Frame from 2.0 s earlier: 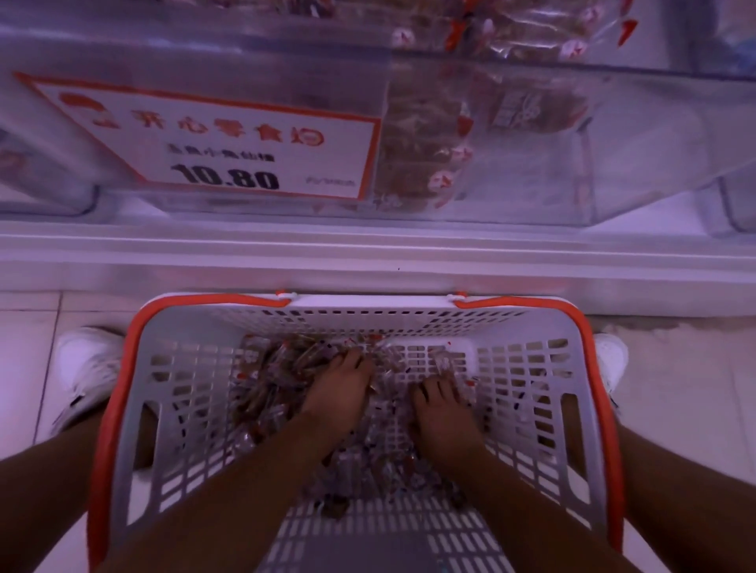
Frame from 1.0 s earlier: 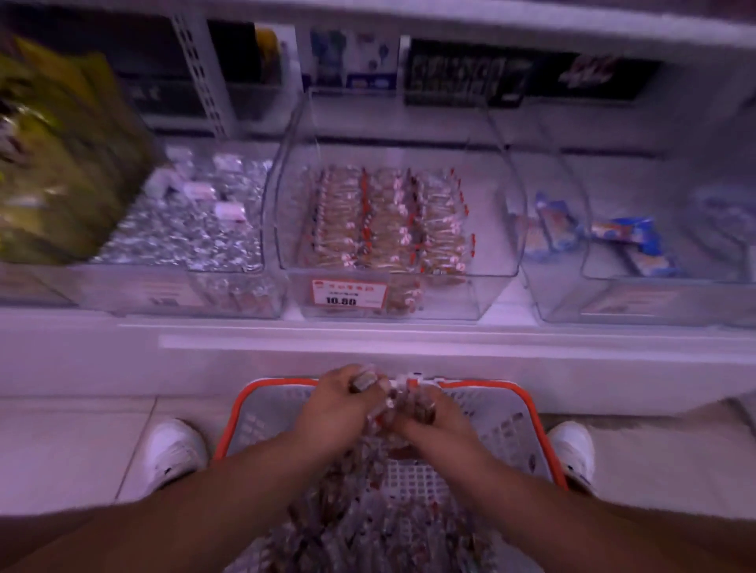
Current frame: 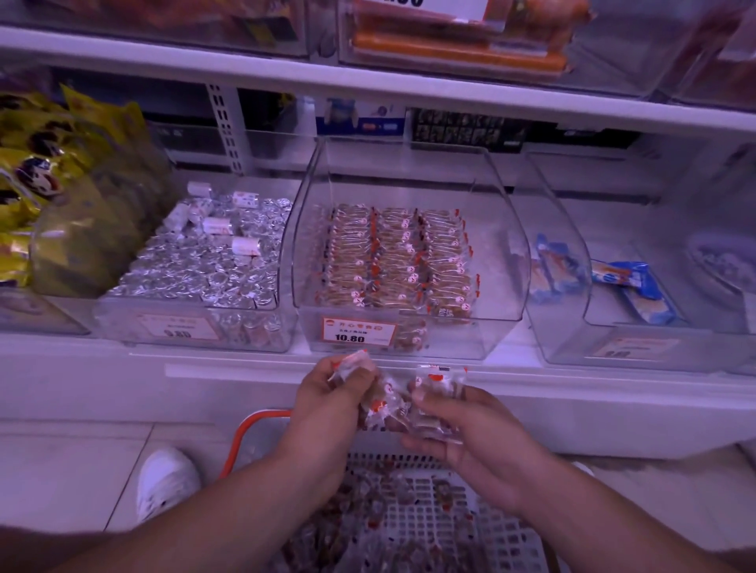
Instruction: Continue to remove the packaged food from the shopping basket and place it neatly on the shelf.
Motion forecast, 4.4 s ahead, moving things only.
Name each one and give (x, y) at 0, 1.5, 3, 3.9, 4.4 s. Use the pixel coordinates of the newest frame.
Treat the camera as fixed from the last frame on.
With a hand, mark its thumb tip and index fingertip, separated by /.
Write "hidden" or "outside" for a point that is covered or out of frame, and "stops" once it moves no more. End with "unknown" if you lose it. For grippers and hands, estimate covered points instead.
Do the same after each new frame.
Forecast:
bunch of clear-wrapped brown snacks: (399, 399) (417, 410) (395, 421) (442, 245) (447, 308)
left hand: (371, 365)/(369, 361) (415, 382)/(410, 382) (412, 345)/(406, 374) (477, 281)/(493, 221) (465, 334)/(476, 305)
right hand: (407, 396)/(399, 394) (415, 393)/(399, 405) (393, 417)/(354, 412) (543, 276)/(554, 240) (585, 290)/(597, 258)

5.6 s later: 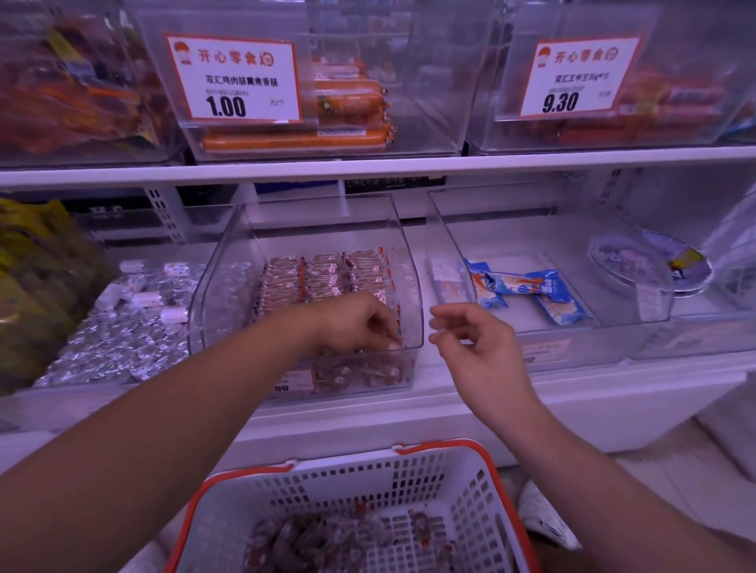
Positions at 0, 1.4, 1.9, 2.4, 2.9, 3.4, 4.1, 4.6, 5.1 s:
bunch of clear-wrapped brown snacks: hidden outside outside outside (359, 512) (301, 467) (307, 426) (298, 450) (260, 442)
left hand: (390, 347)/(392, 341) outside outside/(355, 568) outside (324, 519)/(327, 494) (284, 431)/(309, 464) (282, 411)/(285, 402) (279, 431)/(283, 401) (278, 418)/(278, 397)
right hand: (439, 331)/(430, 312) outside outside outside (383, 505)/(385, 491) (304, 458)/(297, 443) (313, 413)/(313, 393) (312, 441)/(332, 432) (270, 439)/(280, 430)

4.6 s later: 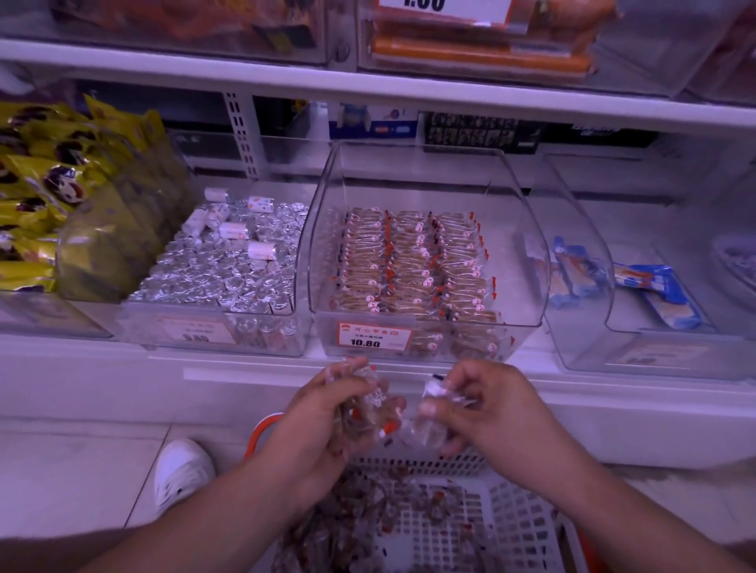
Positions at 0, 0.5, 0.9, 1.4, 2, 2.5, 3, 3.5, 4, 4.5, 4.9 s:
bunch of clear-wrapped brown snacks: (396, 411) (367, 398) (376, 384) (361, 368) (368, 213) (366, 213) (366, 210) (361, 204) (365, 214) stops
left hand: (381, 389)/(375, 357) (392, 377)/(384, 354) (424, 388)/(390, 342) (387, 351)/(390, 284) (332, 271)/(303, 207) (316, 266)/(307, 203) (310, 265)/(310, 218) (357, 292)/(362, 276) (404, 327)/(413, 312) (327, 281)/(340, 273) (320, 281)/(341, 267)
right hand: (415, 406)/(439, 400) (390, 398)/(389, 388) (406, 374)/(352, 365) (374, 359)/(330, 336) (362, 219)/(365, 192) (371, 222)/(374, 191) (374, 207)/(379, 195) (377, 205)/(386, 170) (418, 246)/(413, 207) (370, 246)/(366, 199) (373, 207)/(381, 207)

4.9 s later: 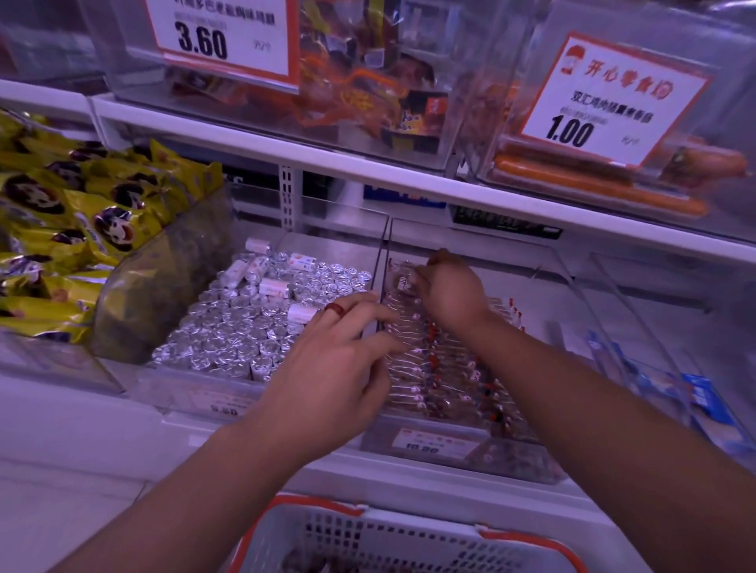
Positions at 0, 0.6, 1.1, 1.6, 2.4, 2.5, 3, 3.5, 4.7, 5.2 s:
left hand: (377, 366)/(398, 352) (381, 364)/(399, 355) (381, 365)/(399, 358) (381, 365)/(399, 357) (382, 368)/(399, 362) (381, 369)/(399, 361) (382, 367)/(400, 361) (381, 368)/(399, 361) outside outside
right hand: (416, 280)/(421, 279) (414, 282)/(407, 265) (412, 296)/(412, 276) (408, 299)/(412, 270) (418, 290)/(422, 283) (418, 285)/(416, 283) (416, 283)/(425, 275) (419, 288)/(415, 282) outside outside

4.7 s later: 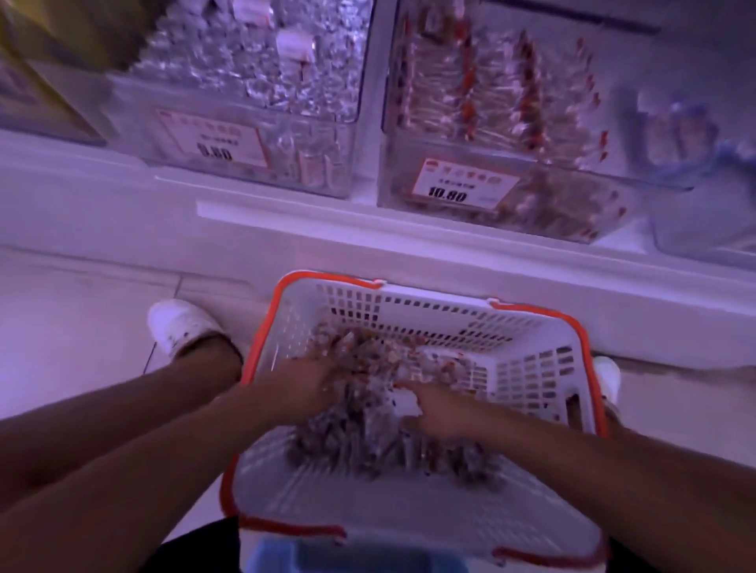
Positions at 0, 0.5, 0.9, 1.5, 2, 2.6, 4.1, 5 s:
bunch of clear-wrapped brown snacks: hidden (357, 368) (357, 368) (358, 366) (359, 353) (352, 357) (424, 301) outside
left hand: (340, 385)/(347, 338) (354, 410)/(348, 373) (364, 382)/(337, 352) (347, 369)/(351, 343) (340, 347)/(339, 334) (333, 356)/(339, 340) (418, 272)/(416, 282) outside
right hand: (400, 417)/(396, 394) (350, 386)/(360, 378) (375, 373)/(369, 331) (369, 375)/(358, 357) (371, 352)/(377, 344) (363, 377)/(364, 360) (420, 268)/(402, 277) outside

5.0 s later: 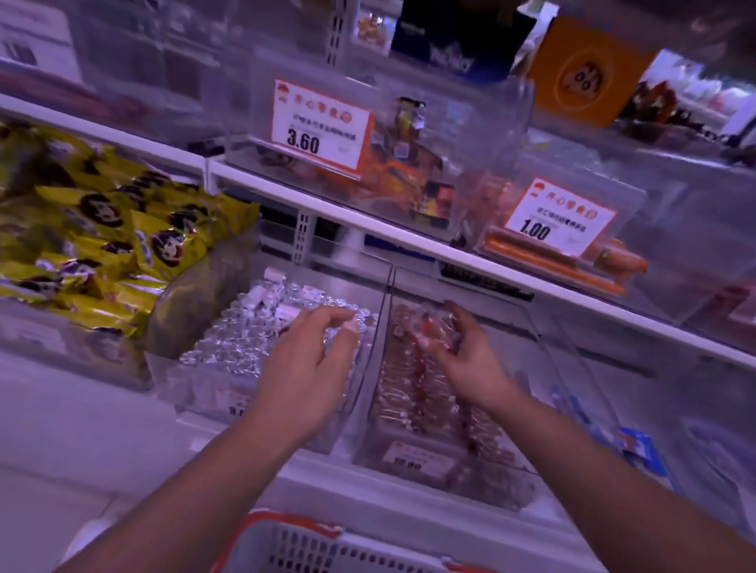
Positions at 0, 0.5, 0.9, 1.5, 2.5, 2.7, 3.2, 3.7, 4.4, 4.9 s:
bunch of clear-wrapped brown snacks: (435, 331) (406, 334) (403, 332) (404, 334) hidden hidden hidden hidden (413, 353) (413, 353)
bunch of clear-wrapped brown snacks: hidden hidden hidden hidden outside outside outside outside (432, 567) (439, 513)
left hand: (352, 321)/(358, 311) (353, 334)/(355, 317) (365, 348)/(365, 332) (363, 350)/(364, 332) outside outside outside outside (422, 502)/(440, 532) (423, 467)/(430, 493)
right hand: (419, 337)/(444, 302) (392, 357)/(427, 307) (391, 340)/(406, 307) (403, 351)/(411, 303) outside outside outside outside (426, 557)/(424, 541) (428, 508)/(430, 507)

